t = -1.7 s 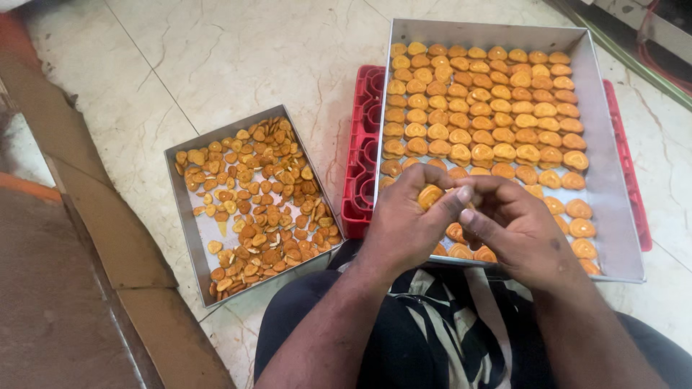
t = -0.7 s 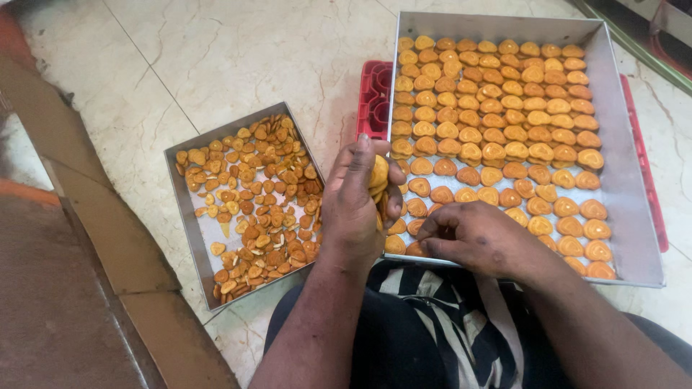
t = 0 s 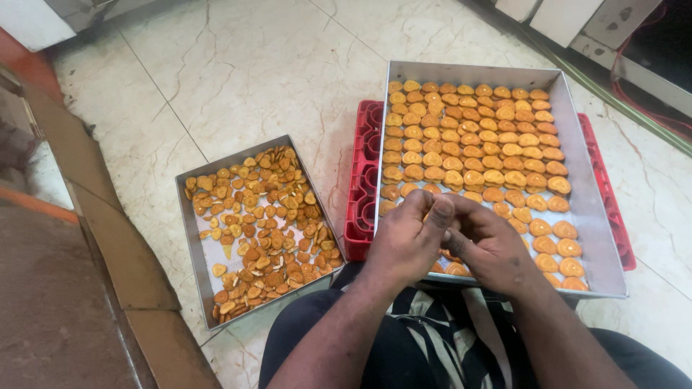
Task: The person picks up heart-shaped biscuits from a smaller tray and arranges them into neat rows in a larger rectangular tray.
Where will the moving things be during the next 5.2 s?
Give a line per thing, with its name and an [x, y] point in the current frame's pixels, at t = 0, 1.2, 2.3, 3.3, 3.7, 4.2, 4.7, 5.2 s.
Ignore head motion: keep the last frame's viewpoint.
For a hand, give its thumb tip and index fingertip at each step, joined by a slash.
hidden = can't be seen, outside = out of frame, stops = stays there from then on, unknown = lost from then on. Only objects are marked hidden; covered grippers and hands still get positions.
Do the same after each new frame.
first handful of heart-shaped biscuits: [436, 214] [395, 211] [424, 221] [418, 217] [423, 214] [431, 213] [445, 243] [426, 232]
golden heart-shaped biscuit: hidden hidden [477, 213] [456, 265] [459, 266] [452, 266] [445, 265] [438, 265]
left hand: [453, 199]/[438, 211] [381, 175]/[399, 190] [411, 193]/[436, 211] [403, 185]/[426, 203] [407, 183]/[429, 202] [451, 207]/[437, 190] [483, 260]/[463, 211] [462, 227]/[455, 231]
right hand: [444, 234]/[435, 205] [440, 258]/[441, 254] [480, 215]/[483, 203] [462, 262]/[459, 249] [465, 253]/[459, 245] [436, 247]/[443, 210] [456, 255]/[449, 243] [489, 235]/[477, 215]

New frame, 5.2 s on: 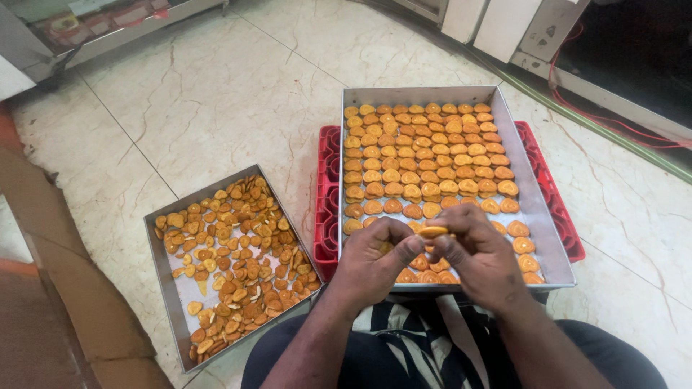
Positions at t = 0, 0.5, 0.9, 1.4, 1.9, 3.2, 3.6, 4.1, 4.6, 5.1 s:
first handful of heart-shaped biscuits: [386, 247] hidden hidden hidden hidden hidden hidden hidden [462, 231] [461, 231]
golden heart-shaped biscuit: [432, 231] [456, 272] [454, 280] [454, 279] [454, 279] [454, 279] [454, 279] [454, 279] hidden hidden
orange heart-shaped biscuit: hidden hidden hidden hidden [425, 243] [487, 275] [482, 277] [485, 276] [486, 271] [486, 265]
golden heart-shaped biscuit: hidden hidden hidden hidden hidden hidden hidden hidden [467, 237] [510, 234]
left hand: [417, 239]/[412, 243] [403, 224]/[399, 235] [406, 224]/[401, 235] [397, 217]/[396, 232] [402, 226]/[423, 222] [408, 222]/[418, 232] [412, 222]/[418, 231] [420, 209]/[423, 222] [414, 190]/[455, 196] [434, 192]/[462, 206]
right hand: [441, 244]/[430, 227] [458, 269]/[454, 257] [458, 276]/[451, 264] [455, 274]/[448, 253] [435, 254]/[429, 237] [488, 273]/[479, 261] [489, 271]/[484, 265] [490, 268]/[486, 258] [472, 260]/[478, 228] [511, 247]/[518, 232]

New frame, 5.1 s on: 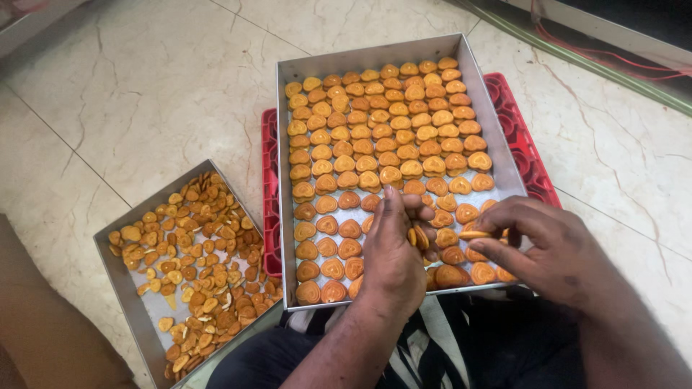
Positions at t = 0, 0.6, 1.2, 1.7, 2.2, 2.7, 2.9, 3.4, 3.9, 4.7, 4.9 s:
first handful of heart-shaped biscuits: [417, 237] [413, 231] [418, 228] [436, 232] hidden hidden hidden hidden hidden hidden hidden
golden heart-shaped biscuit: [475, 234] [475, 269] [471, 273] [473, 272] [474, 272] [475, 271] [475, 271] [475, 271] [475, 271] hidden hidden
orange heart-shaped biscuit: hidden hidden hidden [435, 224] [458, 253] [506, 267] [506, 267] [506, 267] [506, 267] hidden hidden
left hand: [381, 195]/[418, 204] [374, 196]/[403, 199] [370, 193]/[410, 196] [378, 194]/[425, 195] [420, 195]/[438, 207] [416, 201]/[422, 192] [415, 200]/[425, 197] [420, 200]/[433, 200] [422, 197]/[432, 201] [152, 213]/[160, 229] [173, 240]/[171, 251]
right hand: [477, 249]/[485, 229] [468, 270]/[461, 253] [472, 270]/[465, 258] [444, 246]/[441, 206] [435, 252]/[441, 233] [489, 247]/[482, 230] [486, 261]/[480, 242] [510, 241]/[504, 222] [502, 258]/[505, 243] [434, 284]/[437, 267] [440, 268]/[447, 257]

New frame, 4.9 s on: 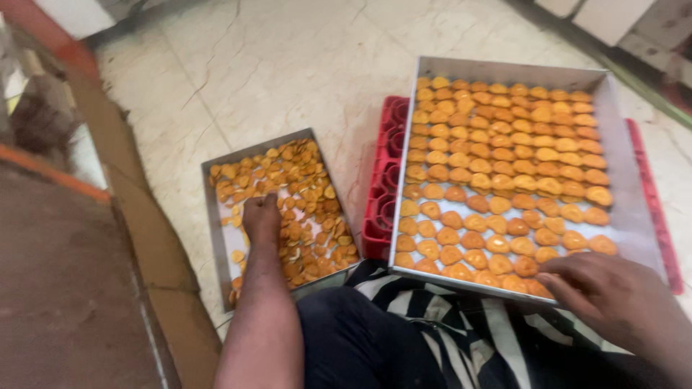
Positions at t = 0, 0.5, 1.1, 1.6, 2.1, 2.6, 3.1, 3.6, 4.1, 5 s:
second handful of heart-shaped biscuits: hidden hidden [287, 215] [273, 230] [295, 158] [469, 208] [400, 174] [384, 170] stops
pale yellow heart-shaped biscuit: hidden hidden hidden hidden hidden hidden [464, 217] [420, 188] [415, 210] [406, 247]
left hand: [273, 192]/[266, 201] [305, 210]/[282, 191] [302, 209]/[292, 206] [262, 214]/[266, 216] [306, 146]/[302, 138] [498, 220]/[486, 206] [396, 143]/[399, 148] [369, 139]/[373, 145] stops
right hand: [543, 279]/[548, 272] [536, 289]/[543, 285] [542, 282]/[548, 279] [532, 267]/[536, 263] [534, 257]/[539, 252] [488, 229]/[490, 203] [476, 222]/[471, 204] [433, 203]/[425, 196] [439, 199]/[439, 185] [412, 249]/[415, 238]

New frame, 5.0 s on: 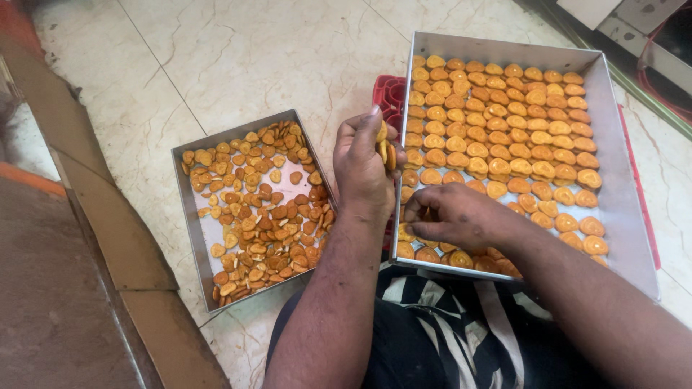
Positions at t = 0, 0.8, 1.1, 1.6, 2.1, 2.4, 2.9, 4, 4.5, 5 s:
second handful of heart-shaped biscuits: [385, 147] [425, 151] [442, 152] [410, 162] [406, 159] [405, 158] [413, 162] [401, 161] [399, 162] [409, 163]
golden heart-shaped biscuit: hidden hidden hidden [455, 169] [431, 234] stops
left hand: [371, 110]/[375, 117] [454, 120]/[439, 150] [474, 139]/[449, 148] [411, 110]/[413, 126] [405, 107]/[406, 122] [405, 107]/[407, 122] [392, 114]/[409, 127] [397, 116]/[395, 123] [396, 116]/[395, 125] [381, 118]/[404, 129]
right hand: [411, 232]/[412, 221] [443, 175]/[445, 150] [452, 166]/[459, 152] [454, 181]/[447, 172] [440, 233]/[434, 218] [430, 237]/[428, 224] [435, 196]/[440, 174] [465, 225]/[444, 215] [450, 236]/[444, 228] [445, 209]/[447, 192]

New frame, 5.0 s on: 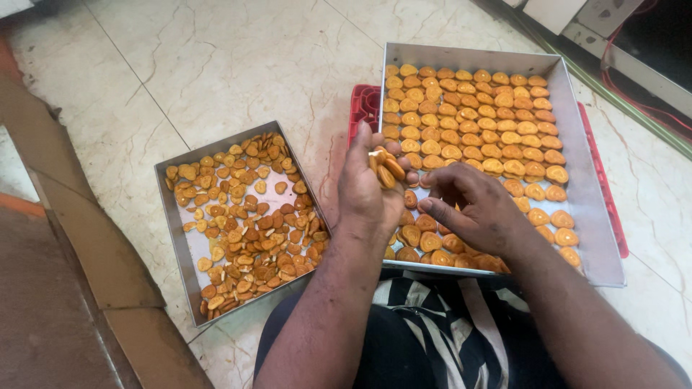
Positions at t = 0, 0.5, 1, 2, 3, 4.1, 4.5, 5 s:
second handful of heart-shaped biscuits: [386, 168] [416, 180] [399, 166] [416, 184] [403, 180] [404, 181] [407, 181] [422, 183]
orange heart-shaped biscuit: hidden [452, 170] [459, 237] hidden [450, 240] stops
golden heart-shaped biscuit: hidden hidden hidden [439, 226] [476, 240] stops
left hand: [357, 126]/[380, 135] [410, 149]/[409, 158] [398, 132]/[394, 144] [408, 146]/[412, 159] [399, 141]/[398, 151] [401, 142]/[399, 153] [401, 142]/[405, 154] [380, 143]/[417, 152]
right hand: [422, 210]/[423, 194] [461, 180]/[458, 167] [464, 233]/[462, 223] [445, 248]/[449, 223] [476, 234]/[486, 235] [478, 235]/[484, 232] [477, 232]/[485, 235] [481, 229]/[483, 220]

